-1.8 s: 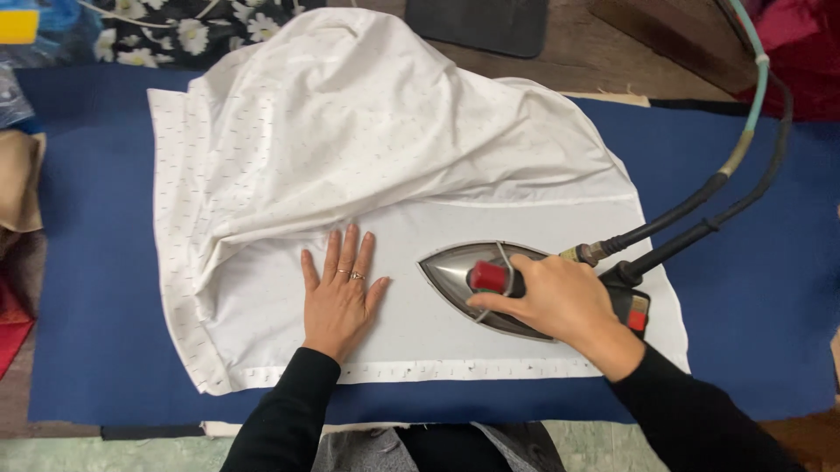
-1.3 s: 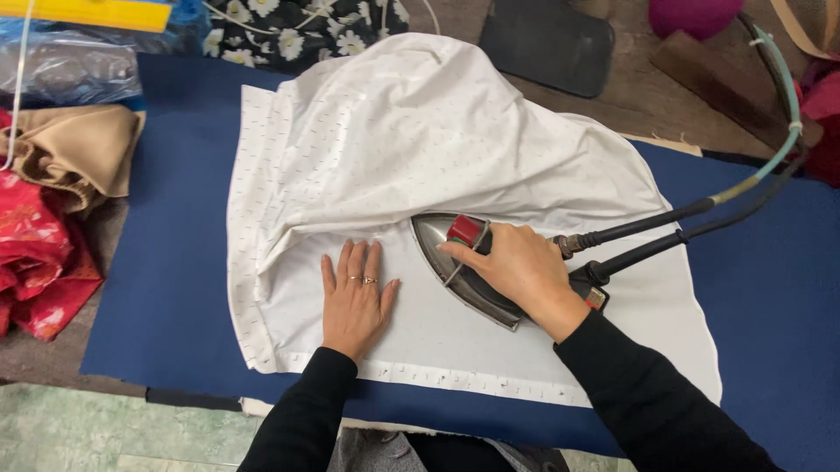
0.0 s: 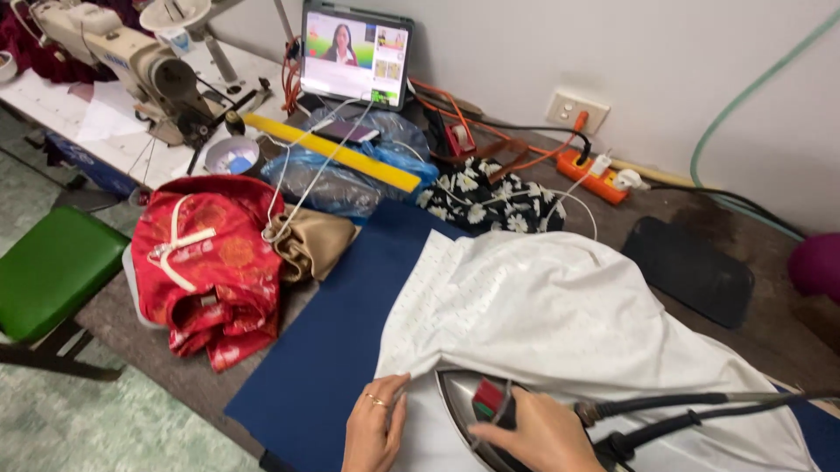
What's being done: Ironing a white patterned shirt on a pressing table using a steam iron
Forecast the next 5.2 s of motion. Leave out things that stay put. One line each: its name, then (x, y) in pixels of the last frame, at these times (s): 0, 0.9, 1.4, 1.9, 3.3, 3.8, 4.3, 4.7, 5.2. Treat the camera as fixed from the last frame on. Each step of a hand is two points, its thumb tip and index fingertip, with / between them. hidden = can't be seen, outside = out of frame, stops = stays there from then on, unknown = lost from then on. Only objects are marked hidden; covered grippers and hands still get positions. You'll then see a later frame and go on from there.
steam iron with red knob: (514, 426) hidden hidden (512, 418) outside (513, 426) (492, 412) (489, 409) (493, 429)
white patterned shirt: (571, 347) (584, 380) (584, 380) (584, 380) (584, 380) (589, 400) (588, 396) stops

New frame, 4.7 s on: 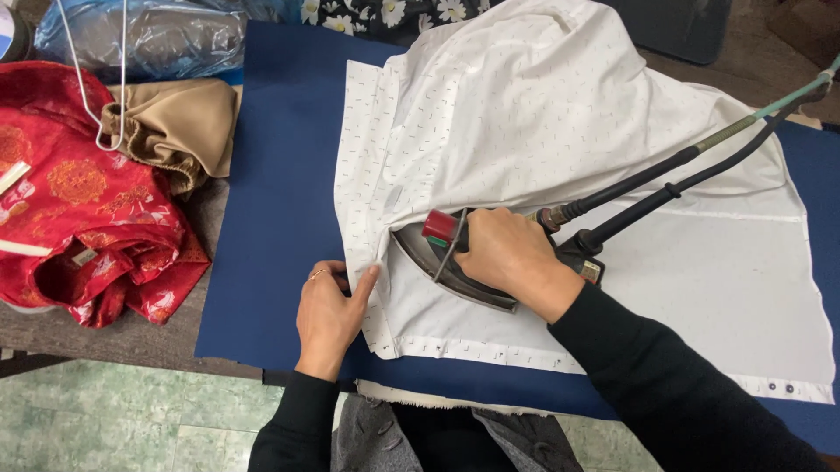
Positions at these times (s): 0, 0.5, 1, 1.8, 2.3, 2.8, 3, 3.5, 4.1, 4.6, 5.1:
steam iron with red knob: (488, 260) (498, 277) (537, 299) (531, 299) (495, 303) (499, 302) (497, 302) (493, 288) (587, 313) (759, 341) outside
white patterned shirt: (564, 197) (561, 199) (565, 199) (560, 196) (560, 193) (557, 190) (552, 187) (549, 188) (562, 194) stops
left hand: (377, 268)/(345, 272) (369, 267)/(351, 277) (366, 270)/(350, 292) (369, 298)/(351, 314) (364, 297)/(350, 314) (362, 293)/(348, 312) (362, 295)/(348, 313) (359, 297)/(345, 317) (371, 291)/(351, 300) (517, 304)/(512, 250) (506, 303)/(505, 249)
right hand: (459, 252)/(477, 241) (485, 292)/(493, 277) (521, 324)/(529, 299) (522, 330)/(518, 297) (486, 330)/(487, 305) (492, 335)/(495, 311) (490, 329)/(496, 309) (482, 318)/(484, 294) (588, 341)/(578, 321) (773, 366)/(771, 358) outside

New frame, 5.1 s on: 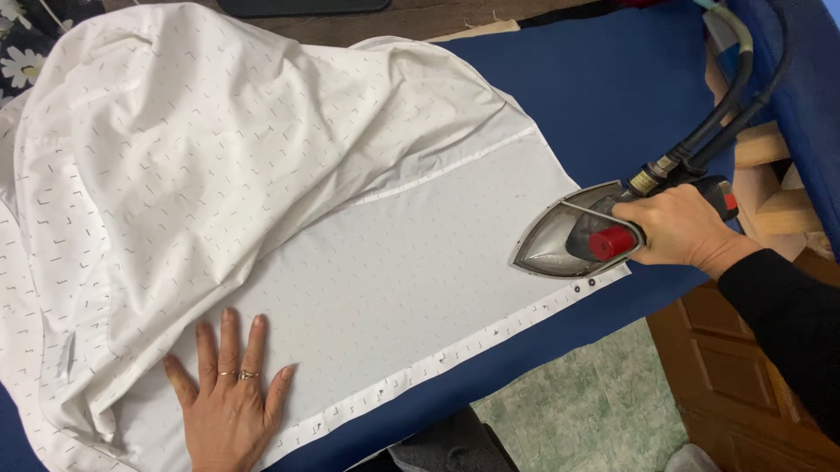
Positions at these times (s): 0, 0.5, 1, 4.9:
steam iron with red knob: (614, 232) (556, 256) (451, 292) (219, 342)
left hand: (292, 372)/(260, 318) (271, 373)/(226, 326) (225, 376)/(155, 353) (123, 424)/(125, 400)
right hand: (626, 235)/(635, 230) (569, 264)/(575, 258) (450, 316)/(449, 290) (230, 358)/(229, 344)

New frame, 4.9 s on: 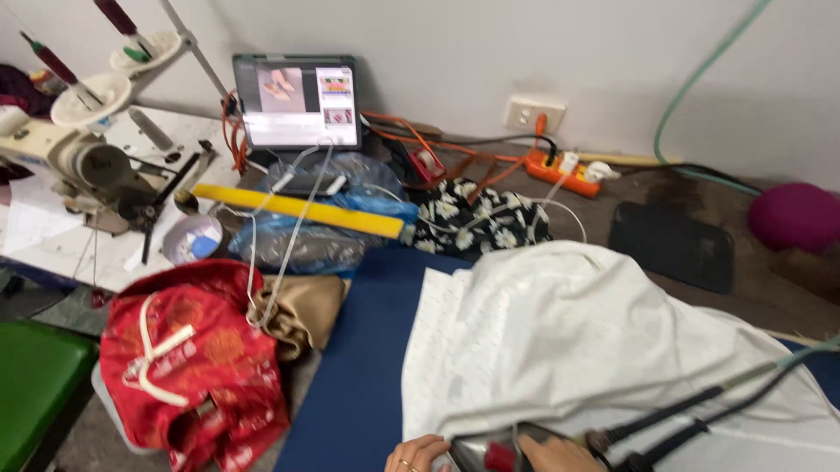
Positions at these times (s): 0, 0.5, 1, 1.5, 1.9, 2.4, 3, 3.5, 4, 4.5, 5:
steam iron with red knob: (525, 454) outside outside outside outside outside outside (711, 466) outside outside outside
left hand: (451, 462)/(451, 446) outside outside/(560, 431) outside/(534, 423) outside/(530, 423) (624, 460)/(611, 414) (613, 439)/(593, 392) outside/(564, 443) (501, 460)/(483, 432) outside outside/(438, 454)
right hand: (530, 471)/(527, 460) outside/(541, 462) outside outside outside outside outside (691, 462)/(697, 451) outside/(631, 461) outside outside

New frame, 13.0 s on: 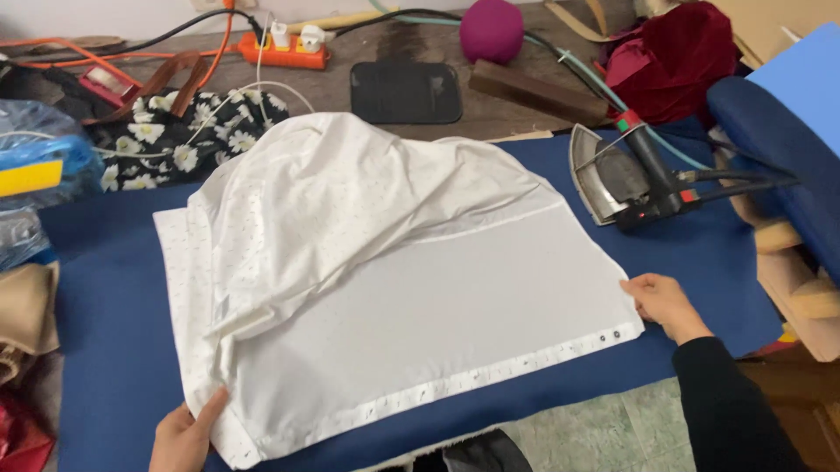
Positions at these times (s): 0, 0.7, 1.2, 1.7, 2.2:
white patterned shirt: (381, 288) (371, 314) (365, 334) (390, 304) (382, 322)
right hand: (621, 283)/(629, 292) (679, 412)/(691, 416) (484, 241)/(497, 244) (550, 207)/(543, 209) (501, 211)/(501, 217)

